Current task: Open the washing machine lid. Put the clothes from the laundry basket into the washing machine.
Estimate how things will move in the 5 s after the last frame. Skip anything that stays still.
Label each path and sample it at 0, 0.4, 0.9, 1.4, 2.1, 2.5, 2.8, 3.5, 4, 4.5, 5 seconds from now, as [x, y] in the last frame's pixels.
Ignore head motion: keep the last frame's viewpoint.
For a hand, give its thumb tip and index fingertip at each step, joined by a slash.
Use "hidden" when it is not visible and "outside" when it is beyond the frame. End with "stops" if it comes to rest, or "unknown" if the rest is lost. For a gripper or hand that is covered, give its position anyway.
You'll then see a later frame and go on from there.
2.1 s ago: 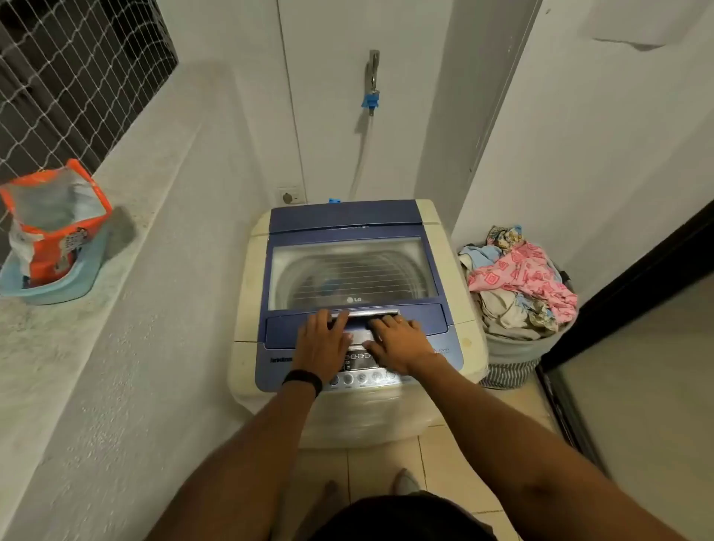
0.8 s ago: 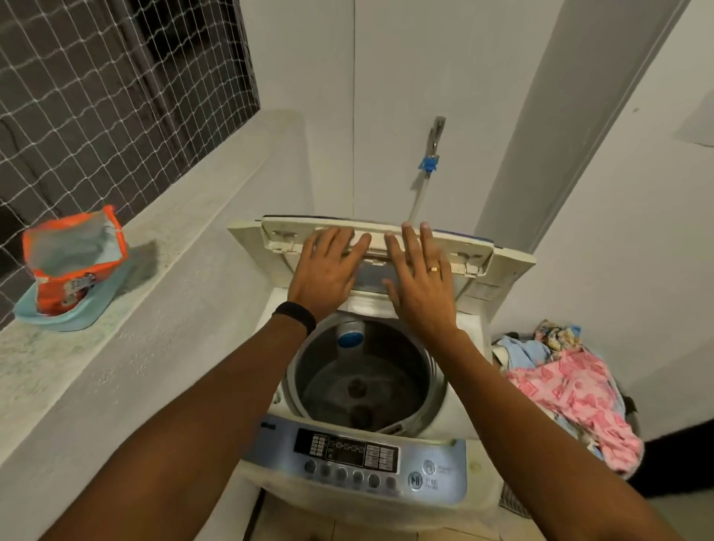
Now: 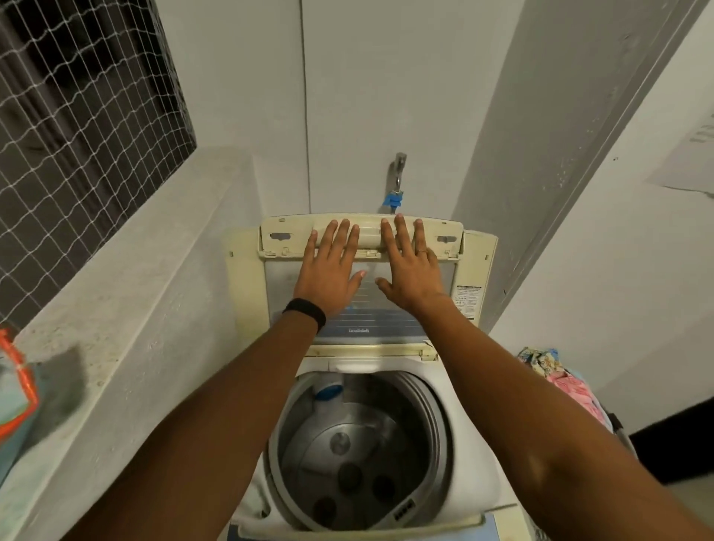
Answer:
pink patterned garment: [578, 395] [578, 395] [578, 395] [578, 395] [571, 426] [589, 425] [596, 420] [606, 421] [619, 428] [621, 421] [618, 409]
left hand: [363, 270]/[349, 229] [397, 295]/[396, 256] [514, 371]/[512, 343] [540, 396]/[534, 389] [553, 411]/[551, 407] [564, 376]/[562, 371] [572, 341]/[562, 346] [572, 334]/[570, 344] [596, 338]/[588, 358] [599, 331]/[595, 334] [586, 322]/[582, 336]
right hand: [376, 279]/[391, 222] [396, 296]/[417, 243] [533, 379]/[551, 346] [565, 436]/[574, 421] [574, 413]/[568, 386] [573, 379]/[576, 388] [582, 361]/[585, 371] [601, 367]/[596, 371] [588, 365]/[597, 382] [599, 349]/[598, 358] [619, 354]/[615, 352]

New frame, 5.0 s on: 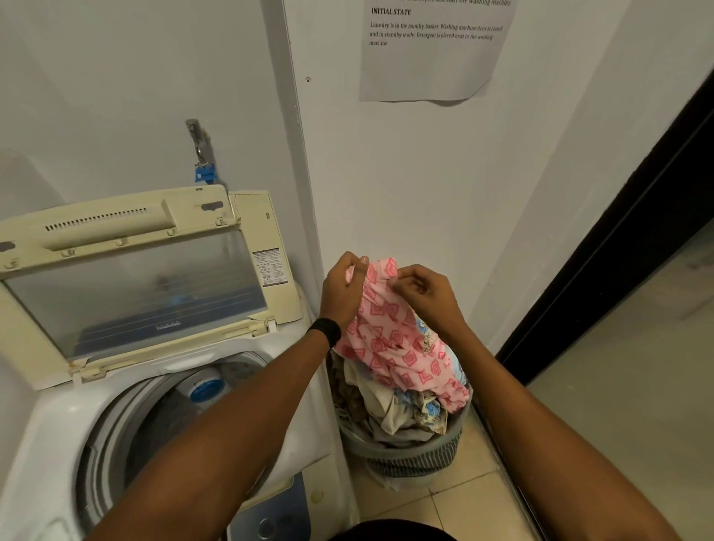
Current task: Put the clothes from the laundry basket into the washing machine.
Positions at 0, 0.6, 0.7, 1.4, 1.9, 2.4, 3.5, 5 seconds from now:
pink patterned garment: [396, 337] [372, 310] [368, 315] [393, 283] [401, 284] [378, 282] [391, 291] [281, 292]
left hand: [362, 259]/[362, 274] [376, 228]/[372, 233] [368, 225]/[364, 228] [373, 232]/[373, 242] [367, 245]/[367, 236] [354, 232]/[354, 245] [373, 238]/[363, 254] [244, 290]/[254, 299]
right hand: [392, 283]/[393, 281] [358, 342]/[368, 310] [368, 345]/[369, 326] [374, 283]/[378, 262] [398, 245]/[398, 238] [378, 321]/[385, 289] [396, 294]/[397, 281] [256, 300]/[263, 278]

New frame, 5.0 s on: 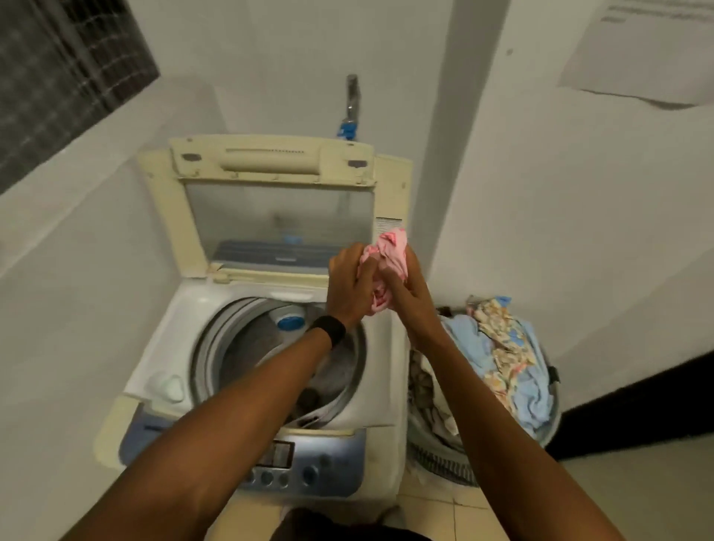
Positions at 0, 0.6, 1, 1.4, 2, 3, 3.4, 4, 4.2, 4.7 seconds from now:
pink patterned garment: [386, 262] [280, 339] [274, 371] [274, 371] [274, 371] [274, 371] hidden hidden hidden hidden
cream and blue printed garment: [502, 340] [502, 340] [502, 340] [502, 340] [502, 340] [494, 357] [511, 360] [509, 322] [515, 341] [513, 332]
left hand: [372, 251]/[373, 262] [240, 297]/[247, 286] [246, 295]/[258, 291] [335, 297]/[346, 300] [462, 321]/[468, 326] [488, 312]/[476, 287] [508, 285]/[506, 289] [493, 242]/[487, 248] [505, 246]/[513, 247] [507, 247]/[497, 257]
right hand: [381, 264]/[390, 245] [236, 292]/[245, 298] [252, 299]/[252, 303] [340, 299]/[335, 300] [499, 347]/[500, 342] [507, 332]/[519, 356] [505, 297]/[512, 284] [528, 275]/[527, 274] [494, 278]/[502, 288] [523, 274]/[534, 284]

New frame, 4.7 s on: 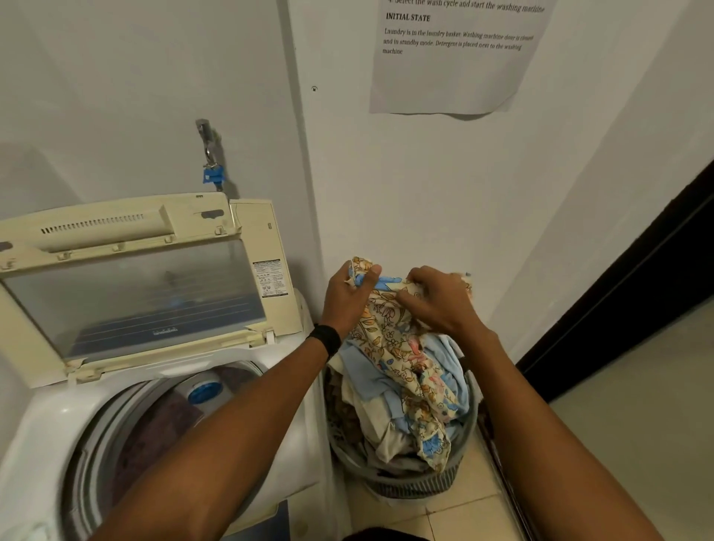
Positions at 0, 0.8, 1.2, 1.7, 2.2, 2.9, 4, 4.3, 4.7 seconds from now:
cream and blue printed garment: [402, 348] [391, 334] [400, 348] [411, 342] [370, 300] [385, 317] [128, 370] [111, 405] [157, 510]
left hand: [377, 265]/[373, 276] [347, 245]/[352, 274] [377, 252]/[383, 250] [353, 241]/[350, 254] [357, 242]/[355, 263] [385, 254]/[384, 260] [104, 358]/[124, 351] [103, 400]/[103, 393] [115, 434]/[124, 442]
right hand: [396, 289]/[411, 294] [407, 276]/[413, 284] [406, 259]/[390, 251] [401, 321]/[402, 299] [387, 317]/[385, 286] [397, 281]/[395, 255] [119, 356]/[141, 325] [107, 392]/[129, 367] [122, 434]/[145, 447]

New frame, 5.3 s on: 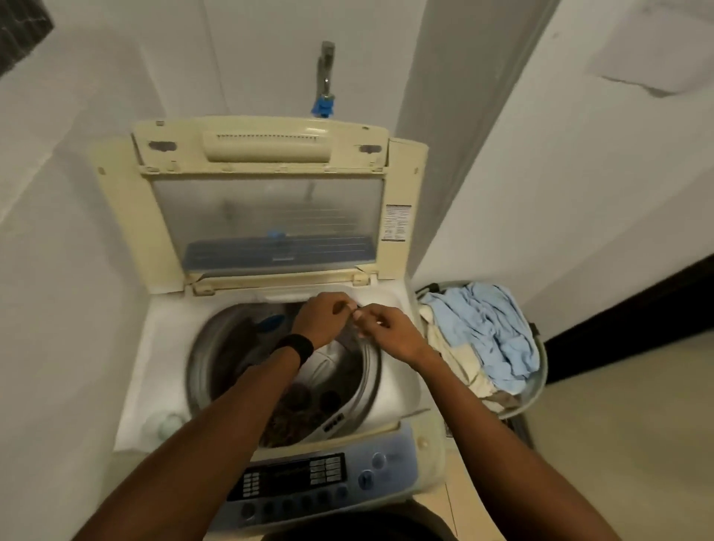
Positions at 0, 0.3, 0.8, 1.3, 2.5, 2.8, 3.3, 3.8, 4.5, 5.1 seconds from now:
light blue garment: [489, 329] [489, 329] [489, 329] [497, 333] [517, 323] [514, 329] [535, 319] [530, 313] [533, 300] [518, 303]
left hand: [349, 304]/[355, 312] [412, 305]/[417, 311] [461, 317]/[465, 315] [496, 324]/[476, 290] [546, 250]/[543, 247] [539, 236]/[533, 260] [572, 234]/[559, 251] [543, 218]/[537, 237] [543, 203]/[529, 220] [543, 203]/[527, 227]
right hand: [356, 311]/[353, 323] [437, 308]/[433, 311] [476, 338]/[477, 318] [527, 279]/[521, 281] [554, 257]/[551, 259] [534, 286]/[539, 307] [582, 240]/[577, 244] [589, 270]/[596, 273] [632, 253]/[620, 267] [564, 281]/[577, 295]

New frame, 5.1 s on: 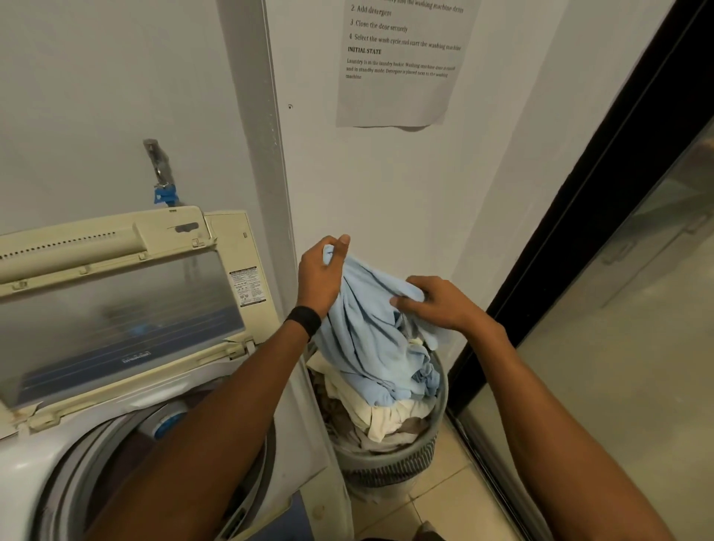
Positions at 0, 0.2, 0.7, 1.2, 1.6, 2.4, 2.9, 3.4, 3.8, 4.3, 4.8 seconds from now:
light blue garment: [374, 329] [379, 319] [365, 325] [379, 330] [369, 299] [364, 286] [350, 265] [160, 358] [179, 437] [200, 461] [200, 461]
left hand: [344, 236]/[337, 261] [339, 236]/[339, 260] [343, 246]/[334, 254] [401, 242]/[396, 245] [372, 188]/[364, 206] [359, 226]/[351, 243] [327, 246]/[324, 261] [148, 359]/[143, 363] [160, 439]/[170, 431] [222, 376]/[226, 362] [340, 370]/[347, 363]
right hand: [392, 298]/[412, 307] [408, 267]/[416, 269] [407, 271]/[410, 267] [411, 239]/[388, 245] [359, 344]/[369, 327] [371, 316]/[374, 307] [357, 250]/[357, 223] [172, 363]/[193, 314] [194, 432]/[189, 404] [244, 386]/[243, 374] [360, 380]/[366, 358]

